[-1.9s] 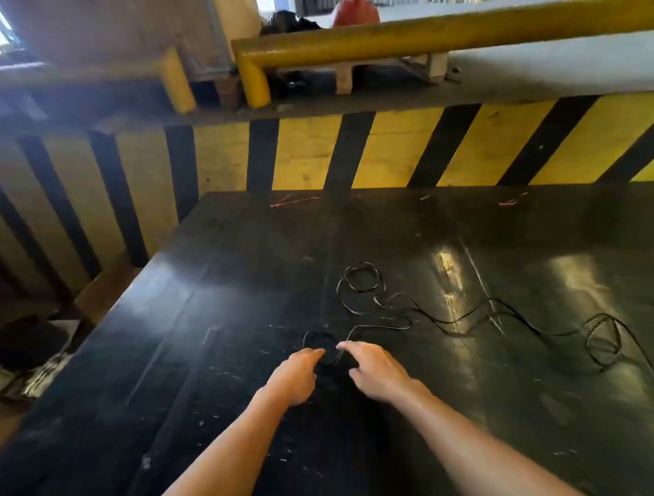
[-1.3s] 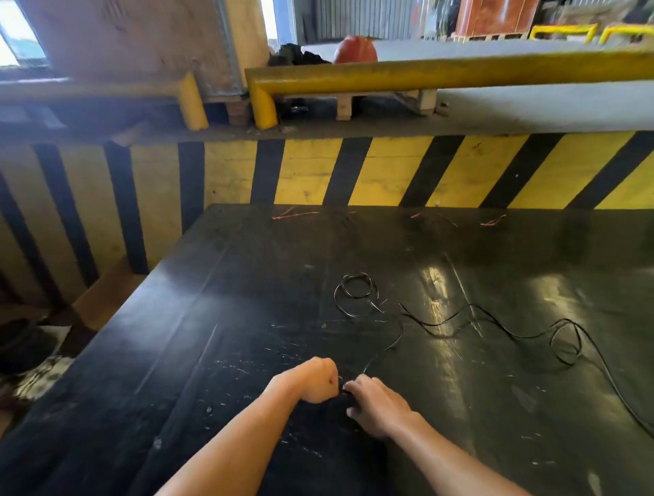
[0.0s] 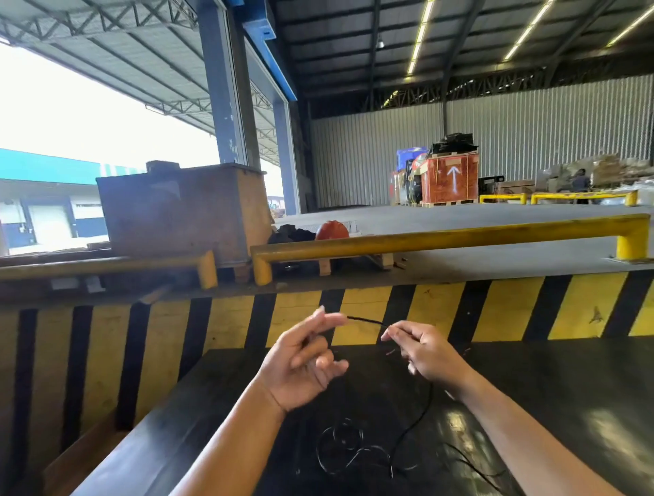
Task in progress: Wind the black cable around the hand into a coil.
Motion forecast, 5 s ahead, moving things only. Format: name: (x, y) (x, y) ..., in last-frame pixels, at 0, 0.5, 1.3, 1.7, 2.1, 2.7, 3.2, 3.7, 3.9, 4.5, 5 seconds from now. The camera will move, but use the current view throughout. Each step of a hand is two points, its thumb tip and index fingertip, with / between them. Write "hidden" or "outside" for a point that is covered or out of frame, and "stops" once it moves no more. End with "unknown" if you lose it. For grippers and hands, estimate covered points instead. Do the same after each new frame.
black cable: (409, 430) (393, 362) (360, 372) (375, 359) (362, 359) (374, 303) (357, 377) (336, 310) (354, 349) (361, 291) (349, 408)
left hand: (330, 313)/(352, 321) (344, 347)/(349, 348) (346, 332)/(350, 332) (388, 309)/(425, 317) (330, 311)/(332, 309) (361, 256)/(393, 253) (376, 341)/(401, 359) (342, 273)/(357, 270) (359, 337)/(362, 354) (359, 257)/(372, 245) (373, 371)/(391, 386)
right hand: (387, 327)/(378, 341) (410, 350)/(411, 364) (388, 360)/(392, 368) (408, 339)/(405, 345) (408, 351)/(410, 359) (364, 387)/(368, 378) (415, 306)/(419, 315) (380, 380)/(392, 395) (416, 322)/(420, 329) (380, 378)/(387, 391) (449, 313)/(445, 319)

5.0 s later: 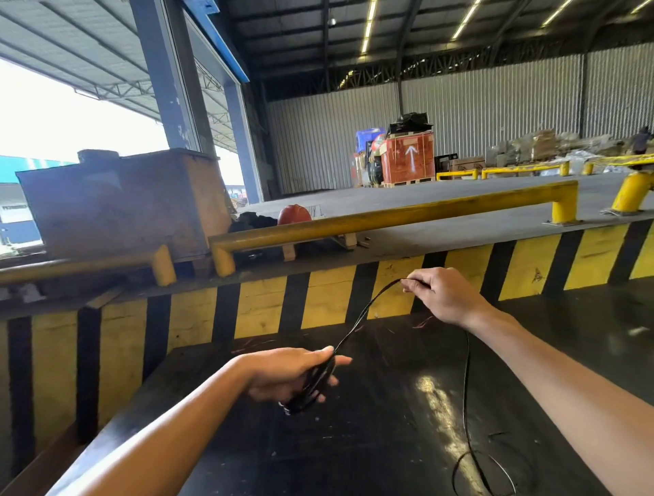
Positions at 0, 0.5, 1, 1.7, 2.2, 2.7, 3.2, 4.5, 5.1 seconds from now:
black cable: (312, 385) (308, 292) (336, 368) (313, 326) (331, 253) (323, 364) (320, 306) (333, 330) (337, 353)
left hand: (332, 346)/(352, 358) (311, 262)/(322, 251) (349, 322)/(379, 336) (327, 287)/(348, 296) (308, 212)/(342, 206) (339, 319)/(362, 339) (327, 278)/(337, 288) (309, 278)/(330, 311) (329, 301)/(329, 320)
right hand: (402, 283)/(400, 288) (356, 362)/(362, 371) (424, 262)/(420, 264) (369, 294)/(375, 297) (350, 348)/(350, 357) (396, 290)/(404, 303) (339, 381)/(355, 390) (345, 323)/(337, 339) (351, 353)/(341, 366)

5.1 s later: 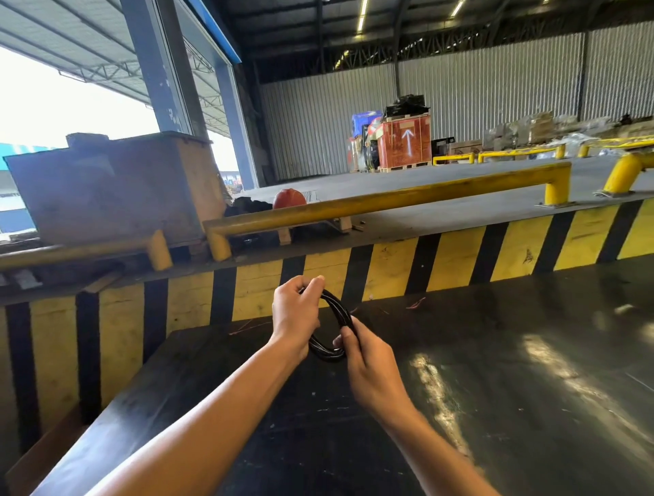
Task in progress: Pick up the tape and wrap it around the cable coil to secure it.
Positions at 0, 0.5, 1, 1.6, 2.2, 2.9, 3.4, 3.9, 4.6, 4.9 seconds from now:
black cable: (329, 325) (323, 367) outside outside outside (298, 451) (309, 418) (331, 416) (380, 405) (392, 407)
black tape strip with white backing: hidden hidden outside outside (295, 466) (339, 378) (363, 334) (396, 313) (417, 345) (424, 342)
left hand: (322, 277)/(322, 295) (340, 316)/(334, 336) (317, 456)/(300, 473) outside outside/(286, 488) (330, 385)/(338, 388) (334, 351)/(340, 356) (359, 348)/(366, 355) (396, 335)/(396, 353) (401, 334)/(404, 353)
right hand: (343, 325)/(333, 337) (337, 346)/(334, 369) outside outside (293, 453)/(285, 457) (341, 384)/(331, 383) (381, 323)/(365, 342) (414, 308)/(405, 307) (407, 360)/(412, 356) (416, 356)/(409, 360)

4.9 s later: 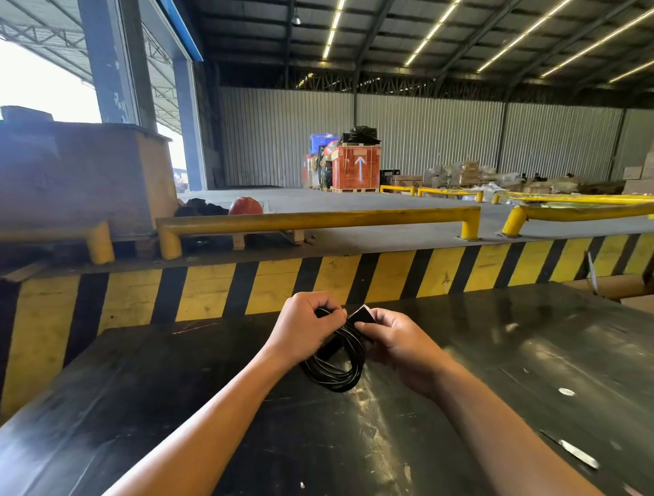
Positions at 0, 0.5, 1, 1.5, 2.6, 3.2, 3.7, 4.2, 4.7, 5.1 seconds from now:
black cable: (334, 357) (349, 344) (342, 348) (353, 346) (354, 350) (358, 357) (352, 392) outside outside outside
black tape strip with white backing: (359, 317) (368, 305) (362, 305) (370, 305) (363, 310) (369, 317) (376, 363) outside outside outside
black tape strip with white backing: outside outside outside outside outside outside outside outside outside (339, 485)
left hand: (344, 310)/(345, 320) (350, 292)/(357, 303) (347, 307)/(352, 307) (355, 316)/(365, 307) (367, 322)/(368, 307) (365, 336)/(373, 324) (343, 389)/(343, 369) (322, 493)/(323, 467) outside outside
right hand: (352, 324)/(348, 326) (354, 322)/(345, 310) (353, 309)/(338, 312) (361, 311)/(354, 313) (369, 309)/(353, 313) (373, 318)/(367, 322) (375, 366)/(373, 372) outside outside outside/(344, 477)

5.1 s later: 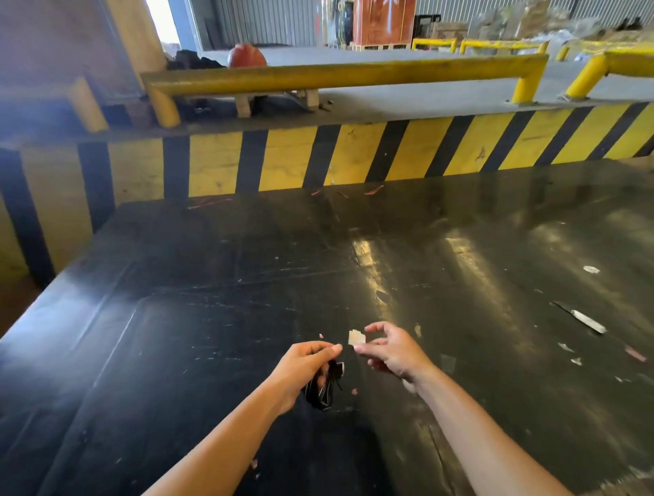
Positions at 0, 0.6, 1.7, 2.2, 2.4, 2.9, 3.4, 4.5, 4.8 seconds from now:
black cable: (322, 387) (339, 314) (323, 279) (330, 266) (328, 265) (314, 242) (343, 227) (373, 221) (379, 227)
black tape strip with white backing: (338, 370) hidden hidden hidden hidden (350, 239) hidden hidden hidden
black tape strip with white backing: (357, 339) (356, 276) (375, 250) (359, 246) (360, 237) (371, 211) (361, 212) (385, 200) (389, 203)
left hand: (341, 348)/(345, 356) (357, 295)/(363, 292) (351, 258)/(349, 265) (345, 243)/(346, 251) (346, 241)/(347, 248) (322, 178)/(323, 202) (350, 215)/(345, 206) (370, 221)/(374, 191) (374, 227)/(379, 199)
right hand: (354, 348)/(361, 333) (363, 284)/(362, 284) (392, 246)/(396, 258) (362, 263)/(358, 246) (355, 253)/(356, 240) (372, 214)/(376, 225) (367, 218)/(373, 226) (380, 204)/(380, 210) (384, 214)/(376, 202)

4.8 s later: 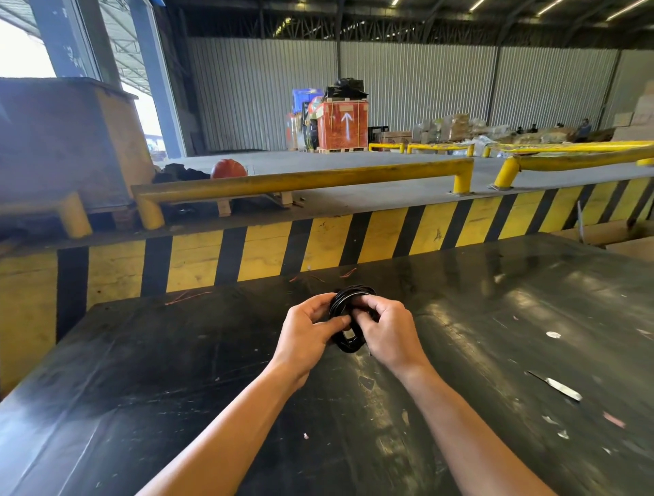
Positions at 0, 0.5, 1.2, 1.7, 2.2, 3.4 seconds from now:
black cable: (350, 320) (343, 322) (347, 336) (339, 355) (327, 370) (303, 410)
black tape strip with white backing: hidden (355, 339) (341, 356) (336, 382) (326, 403) hidden
black tape strip with white backing: (353, 305) (355, 306) (359, 321) (350, 332) (339, 343) (323, 409)
left hand: (345, 320)/(347, 295) (338, 321)/(311, 274) (341, 337)/(342, 272) (331, 348)/(339, 280) (323, 358)/(334, 298) (287, 422)/(282, 405)
right hand: (354, 308)/(346, 297) (355, 306)/(364, 311) (359, 320)/(361, 315) (345, 328)/(347, 329) (333, 335)/(341, 327) (315, 417)/(321, 409)

